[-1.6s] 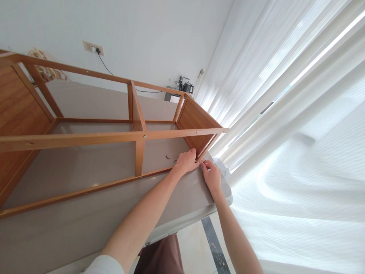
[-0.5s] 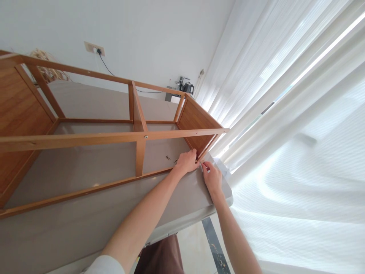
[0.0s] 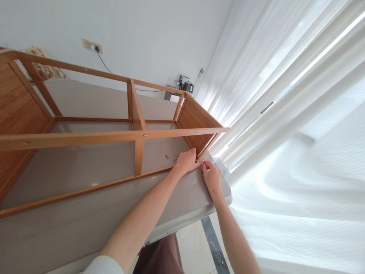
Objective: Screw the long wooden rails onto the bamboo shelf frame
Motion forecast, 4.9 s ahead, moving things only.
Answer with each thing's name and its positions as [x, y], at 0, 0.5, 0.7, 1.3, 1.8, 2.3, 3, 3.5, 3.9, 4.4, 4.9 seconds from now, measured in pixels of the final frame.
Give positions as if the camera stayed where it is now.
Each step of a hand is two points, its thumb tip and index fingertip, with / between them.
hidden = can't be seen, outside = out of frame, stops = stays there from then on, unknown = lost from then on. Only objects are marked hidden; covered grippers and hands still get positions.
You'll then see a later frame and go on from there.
bamboo shelf frame: [137, 126] [137, 126] [137, 126] [137, 126] [137, 126] [137, 126] [137, 126] [137, 126] [140, 127] [141, 115] [155, 113]
metal screw: [175, 161] [175, 161] [175, 161] [175, 161] [169, 173] [159, 195] outside outside outside [8, 181] [25, 187]
left hand: [198, 162]/[195, 155] [198, 161]/[195, 155] [198, 161]/[195, 155] [196, 160]/[193, 155] [177, 159]/[175, 160] [156, 194]/[157, 195] outside outside outside outside/[11, 181] [45, 136]/[53, 136]
right hand: [204, 164]/[201, 166] [204, 163]/[202, 166] [203, 162]/[203, 166] [207, 161]/[206, 163] [207, 164]/[205, 165] [196, 175]/[197, 167] [124, 194]/[118, 193] [198, 152]/[205, 152] [200, 143]/[200, 147] [199, 129]/[200, 133] [209, 133]/[208, 137]

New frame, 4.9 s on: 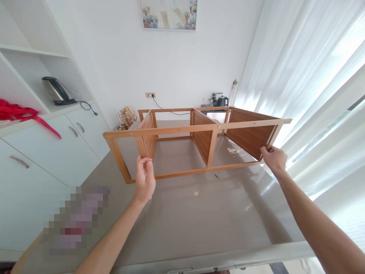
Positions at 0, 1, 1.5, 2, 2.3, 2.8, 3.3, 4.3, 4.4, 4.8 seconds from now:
bamboo shelf frame: [203, 137] [219, 151] stops
small metal hex key: hidden hidden hidden hidden [177, 214] [172, 222] [173, 223] [156, 213] [150, 205] [142, 192]
metal screw: [143, 196] [153, 205] [147, 208] [171, 215] [168, 218] [168, 221] [170, 221] [153, 210] [145, 195] [141, 182]
left hand: [151, 164]/[151, 163] [152, 210]/[154, 206] [147, 213]/[146, 208] [168, 219]/[171, 215] [167, 220]/[168, 215] [167, 221]/[169, 218] [168, 222]/[171, 222] [146, 212]/[155, 211] [141, 202]/[153, 202] [138, 186]/[150, 186]
right hand: [262, 149]/[262, 154] [284, 172]/[291, 179] [286, 174]/[293, 177] [210, 215]/[206, 207] [181, 213]/[176, 214] [175, 221]/[174, 222] [174, 223]/[174, 225] [154, 223]/[153, 222] [147, 217]/[147, 216] [139, 201]/[141, 198]

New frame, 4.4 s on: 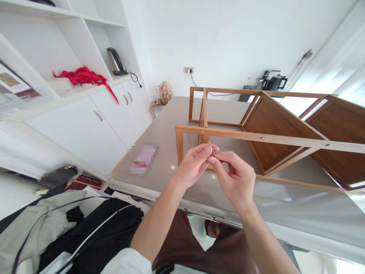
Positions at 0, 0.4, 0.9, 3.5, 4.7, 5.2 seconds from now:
small metal hex key: [214, 154] [207, 143] [202, 140] hidden hidden [201, 128]
metal screw: [210, 145] [207, 135] [202, 133] hidden hidden [200, 124]
left hand: [210, 148]/[217, 152] [205, 137]/[215, 140] [200, 134]/[208, 138] [195, 130]/[203, 129] [194, 126]/[201, 126] [195, 125]/[200, 125]
right hand: [211, 161]/[210, 161] [205, 148]/[204, 148] [200, 144]/[201, 146] unknown

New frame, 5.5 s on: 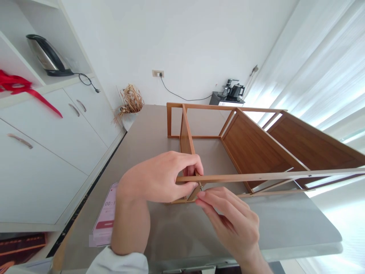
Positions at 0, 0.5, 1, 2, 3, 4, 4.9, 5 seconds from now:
left hand: [193, 184]/[199, 181] [195, 186]/[199, 181] [194, 185]/[200, 180] [193, 185]/[200, 183] [195, 186]/[199, 184] [194, 187]/[205, 175] [195, 183]/[201, 175] [196, 183]/[202, 175]
right hand: [203, 202]/[198, 197] [204, 203]/[204, 196] [203, 206]/[205, 200] [212, 202]/[207, 200] [216, 205]/[206, 201] [200, 200]/[202, 196] [209, 201]/[204, 198] [211, 202]/[204, 200]

